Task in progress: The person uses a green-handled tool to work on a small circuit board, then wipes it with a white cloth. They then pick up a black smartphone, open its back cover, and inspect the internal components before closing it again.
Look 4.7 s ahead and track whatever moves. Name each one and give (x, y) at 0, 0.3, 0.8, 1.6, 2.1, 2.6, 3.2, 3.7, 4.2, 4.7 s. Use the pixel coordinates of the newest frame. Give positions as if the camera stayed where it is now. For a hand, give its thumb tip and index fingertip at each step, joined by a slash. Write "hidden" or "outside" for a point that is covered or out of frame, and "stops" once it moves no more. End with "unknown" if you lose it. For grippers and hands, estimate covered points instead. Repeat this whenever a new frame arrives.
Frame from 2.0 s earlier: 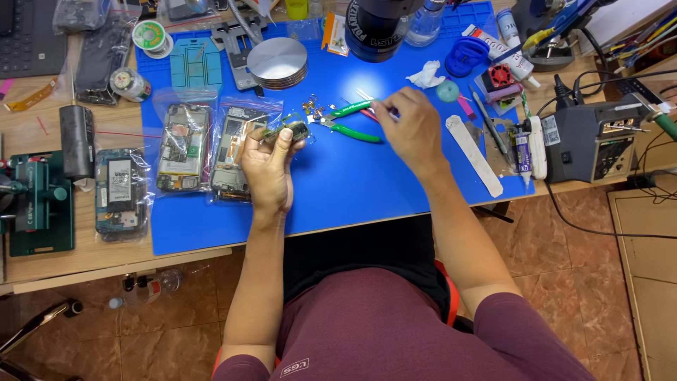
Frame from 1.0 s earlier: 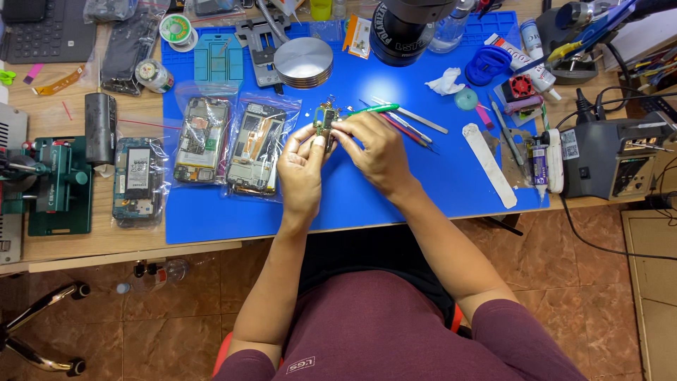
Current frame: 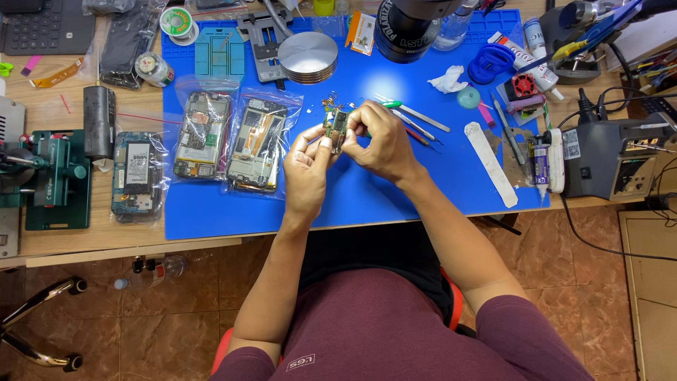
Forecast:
small green circuit board: (334, 129) (327, 126) (335, 115) (332, 127) (334, 118) (338, 121) (344, 130) (349, 125) (327, 119) (322, 120)
crumpled white cloth: (447, 80) (447, 80) (447, 80) (447, 80) (447, 80) (447, 80) (447, 80) (447, 80) (447, 80) (498, 22)
left hand: (329, 141)/(328, 126) (319, 134)/(317, 122) (329, 127)/(328, 120) (326, 129)/(324, 129) (326, 131)/(323, 132) (310, 114)/(319, 105) (337, 125)/(336, 110) (332, 119)/(332, 99) (334, 118)/(331, 119) (335, 124)/(332, 120)
right hand: (346, 130)/(353, 133) (356, 114)/(366, 139) (336, 132)/(341, 125) (336, 141)/(336, 132) (339, 138)/(340, 128) (350, 123)/(344, 119) (353, 123)/(348, 125) (362, 120)/(355, 119) (456, 90)/(469, 62) (508, 33)/(497, 3)

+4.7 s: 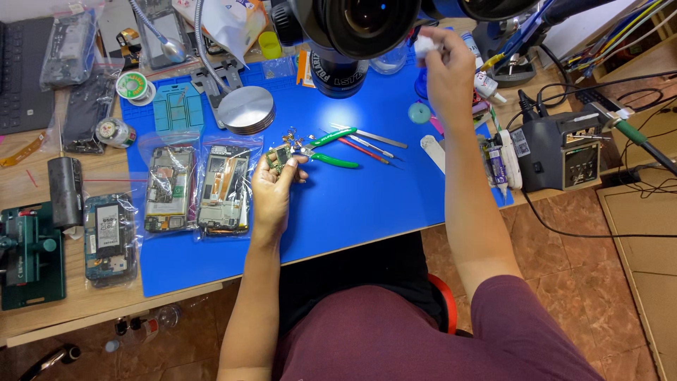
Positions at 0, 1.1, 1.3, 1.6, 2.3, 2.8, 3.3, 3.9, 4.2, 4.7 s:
small green circuit board: (281, 158) (287, 159) (288, 161) (295, 162) (291, 171) stops
left hand: (294, 159)/(291, 156) (294, 163)/(284, 147) (289, 164)/(282, 145) (293, 168)/(292, 150) (296, 174)/(294, 157) stops
right hand: (435, 55)/(420, 32) (408, 16)/(401, 7) (434, 33)/(422, 20) (336, 136)/(331, 133) (298, 168)/(297, 166) (295, 167)/(295, 164) (298, 162)/(297, 159) (297, 170)/(296, 168) (295, 163)/(295, 161) (292, 165)/(293, 163)

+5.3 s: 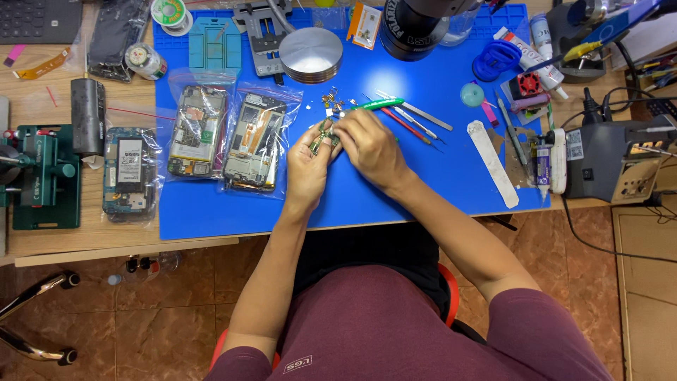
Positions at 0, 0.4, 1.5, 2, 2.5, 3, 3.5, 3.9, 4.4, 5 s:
crumpled white cloth: hidden (379, 106) hidden (367, 114) (344, 130) (345, 136) (409, 99) (503, 19) hidden hidden
left hand: (329, 138)/(328, 119) (331, 138)/(330, 117) (325, 139)/(322, 114) (321, 138)/(324, 110) (329, 132)/(331, 126) (338, 135)/(340, 128) (331, 137)/(335, 125) (327, 137)/(331, 130) (325, 136)/(329, 128) (319, 138)/(309, 120)
right hand: (335, 128)/(335, 127) (366, 105)/(365, 97) (339, 133)/(338, 130) (375, 119)/(375, 106) (355, 135)/(354, 129) (345, 139)/(354, 137) (400, 102)/(411, 73) (501, 13)/(492, 10) outside/(493, 6) (494, 12)/(485, 8)

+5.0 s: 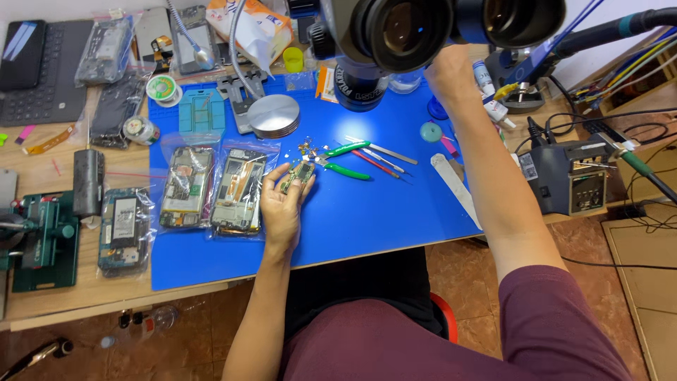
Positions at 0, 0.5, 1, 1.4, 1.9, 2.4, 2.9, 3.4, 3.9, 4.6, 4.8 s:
left hand: (297, 180)/(288, 166) (301, 181)/(294, 161) (303, 183)/(299, 161) stops
right hand: (441, 63)/(432, 60) (361, 139)/(359, 141) (311, 180)/(311, 173) stops

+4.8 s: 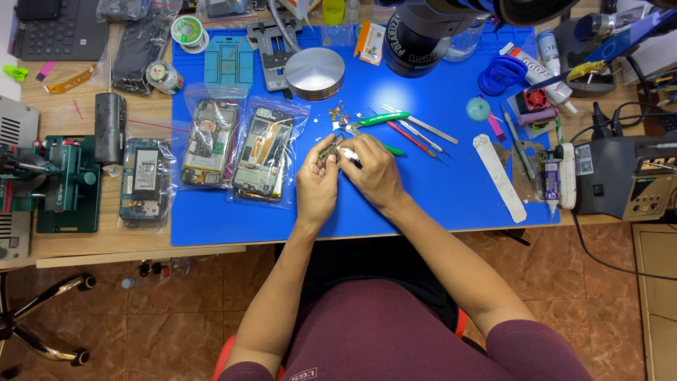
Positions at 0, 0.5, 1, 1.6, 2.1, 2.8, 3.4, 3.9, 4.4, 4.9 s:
crumpled white cloth: (349, 155) (349, 157) (348, 159) (351, 157) (388, 132) (397, 135) stops
right hand: (342, 152)/(342, 148) (338, 156)/(342, 152) (338, 156)/(341, 152) (342, 152)/(344, 149) (369, 131)/(377, 150) (338, 155)/(346, 133) (341, 146)/(340, 141) (340, 150)/(340, 145) (353, 144)/(347, 141) (346, 148)/(354, 153)

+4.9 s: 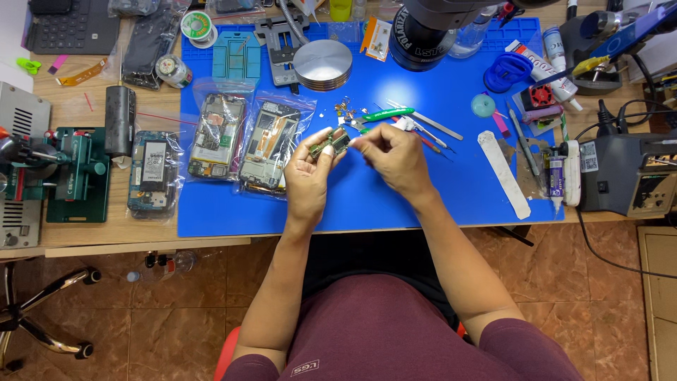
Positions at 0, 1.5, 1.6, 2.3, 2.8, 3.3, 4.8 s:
small green circuit board: (330, 144) (348, 155) (349, 160) (371, 76) stops
green-handled cutters: (383, 119) (383, 119) (383, 119) (383, 119) (374, 127) (387, 128) (448, 97)
left hand: (332, 148)/(330, 129) (335, 155)/(342, 148) (340, 154)/(347, 150) (332, 154)/(326, 143) (340, 109)/(336, 110) (344, 132)/(337, 130) (367, 107)/(362, 103)
right hand: (351, 141)/(359, 146) (371, 161)/(398, 102) (339, 194)/(344, 151) (381, 75)/(379, 66) (375, 143)/(382, 116) (408, 107)/(406, 94) (442, 103)/(452, 81)

